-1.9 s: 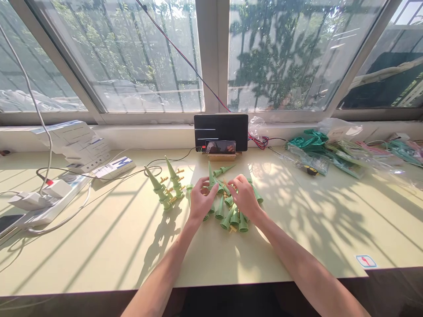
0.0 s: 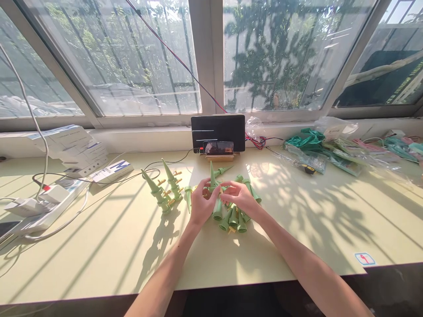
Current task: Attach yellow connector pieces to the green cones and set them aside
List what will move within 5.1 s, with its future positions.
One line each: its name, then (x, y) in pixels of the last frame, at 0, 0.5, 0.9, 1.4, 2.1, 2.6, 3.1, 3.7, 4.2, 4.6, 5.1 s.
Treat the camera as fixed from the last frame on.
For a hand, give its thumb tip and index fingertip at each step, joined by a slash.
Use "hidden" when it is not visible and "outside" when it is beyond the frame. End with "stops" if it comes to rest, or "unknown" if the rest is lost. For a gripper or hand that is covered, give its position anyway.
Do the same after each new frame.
green cone: (213, 178) (212, 177) (219, 166) (228, 171) (228, 172) (228, 174) (228, 175) (228, 175) (229, 175) stops
yellow connector piece: (221, 187) (221, 192) (235, 174) (239, 173) (235, 177) stops
left hand: (220, 187)/(215, 181) (220, 185)/(213, 179) (227, 171)/(220, 168) (235, 175)/(229, 171) (233, 180)/(229, 176) (234, 182)/(229, 177) (234, 183)/(229, 179) (232, 184)/(229, 179) (232, 184)/(230, 179) (234, 183)/(231, 177) (230, 177)/(229, 177)
right hand: (220, 196)/(218, 187) (223, 192)/(222, 191) (237, 175)/(238, 176) (244, 173)/(241, 174) (238, 178)/(237, 178) (238, 178)/(236, 180) (238, 179)/(236, 181) (237, 180)/(236, 181) (237, 179)/(236, 182) stops

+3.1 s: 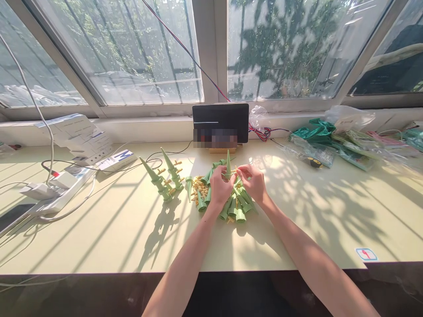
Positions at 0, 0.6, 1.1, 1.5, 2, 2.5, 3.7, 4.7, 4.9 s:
yellow connector piece: (235, 171) (234, 172) (234, 171) (235, 172) (234, 171) (230, 175) stops
left hand: (234, 174)/(229, 171) (233, 175)/(230, 171) (232, 175)/(231, 170) (234, 175)/(231, 168) (230, 168)/(230, 169) (224, 166)/(223, 180) (223, 168)/(222, 183) (225, 168)/(225, 182) (224, 169)/(221, 184)
right hand: (239, 170)/(237, 172) (238, 172)/(236, 172) (237, 171)/(236, 173) (238, 169)/(237, 174) (236, 169)/(237, 176) (232, 173)/(234, 182) (230, 175)/(233, 185) stops

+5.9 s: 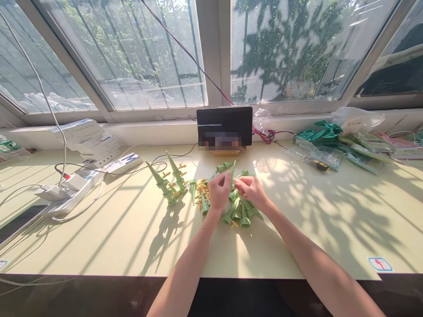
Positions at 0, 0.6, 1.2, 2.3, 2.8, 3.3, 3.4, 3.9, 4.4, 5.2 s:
right hand: (234, 181)/(238, 190) (234, 181)/(239, 192) (235, 181)/(241, 191) (235, 180)/(241, 191) (233, 184)/(240, 191) (232, 187)/(241, 193) (232, 187)/(241, 193) (233, 186)/(242, 192) (237, 183)/(247, 192) (239, 184)/(247, 192)

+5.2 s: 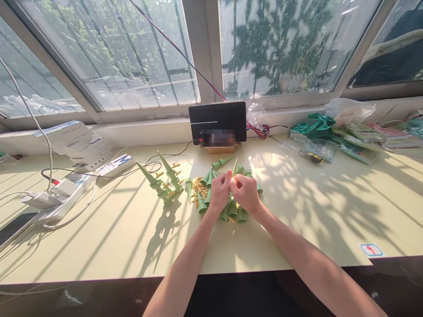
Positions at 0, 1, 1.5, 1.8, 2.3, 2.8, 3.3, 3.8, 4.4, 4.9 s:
green cone: (235, 170) (228, 179) (227, 179) (228, 179) (229, 179) (229, 179) (228, 179) (229, 179) hidden hidden
yellow connector piece: hidden hidden hidden (237, 185) (237, 185) (236, 185) (236, 186) (238, 184) (233, 175) (230, 173)
left hand: (233, 171)/(226, 186) (225, 176)/(225, 183) (221, 179)/(222, 184) (224, 174)/(225, 178) (225, 175)/(227, 180) (225, 175)/(227, 181) (225, 175)/(227, 181) (225, 175)/(227, 181) (232, 179)/(234, 182) (228, 176)/(232, 180)
right hand: (234, 181)/(242, 189) (241, 166)/(242, 178) (240, 169)/(240, 175) (241, 179)/(239, 181) (244, 183)/(239, 187) (239, 183)/(236, 185) (239, 185)/(236, 186) (240, 183)/(237, 186) (233, 173)/(234, 176) (233, 174)/(229, 173)

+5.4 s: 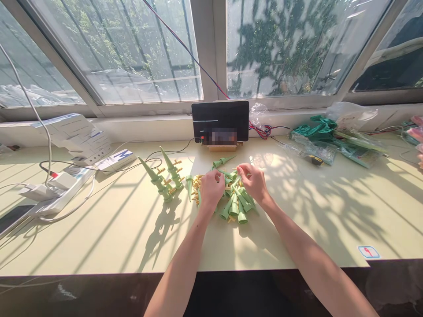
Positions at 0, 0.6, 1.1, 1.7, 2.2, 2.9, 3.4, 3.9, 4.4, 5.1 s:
green cone: (227, 177) (224, 175) (219, 169) (218, 169) (219, 169) stops
yellow connector piece: (236, 168) (237, 169) (232, 173) (229, 175) stops
left hand: (223, 175)/(224, 179) (224, 179)/(223, 186) (221, 169)/(219, 174) (219, 167)/(219, 173) (222, 167)/(222, 172) stops
right hand: (238, 168)/(237, 171) (238, 168)/(237, 171) (234, 173)/(232, 174) (231, 176)/(229, 177) (228, 179)/(226, 178) (229, 178)/(229, 181) (231, 175)/(235, 187) (228, 180)/(227, 181) (230, 177)/(231, 184) (230, 177)/(236, 189)

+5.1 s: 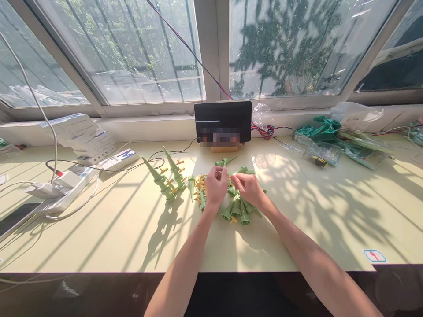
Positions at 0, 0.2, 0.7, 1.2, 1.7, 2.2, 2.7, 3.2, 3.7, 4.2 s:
right hand: (233, 177)/(238, 190) (232, 177)/(234, 186) (231, 180)/(232, 184) (232, 177)/(237, 186) (231, 180)/(232, 183) (233, 178)/(237, 189) (230, 181)/(230, 183) (233, 179)/(237, 188) (229, 180)/(231, 185) (231, 181)/(243, 188)

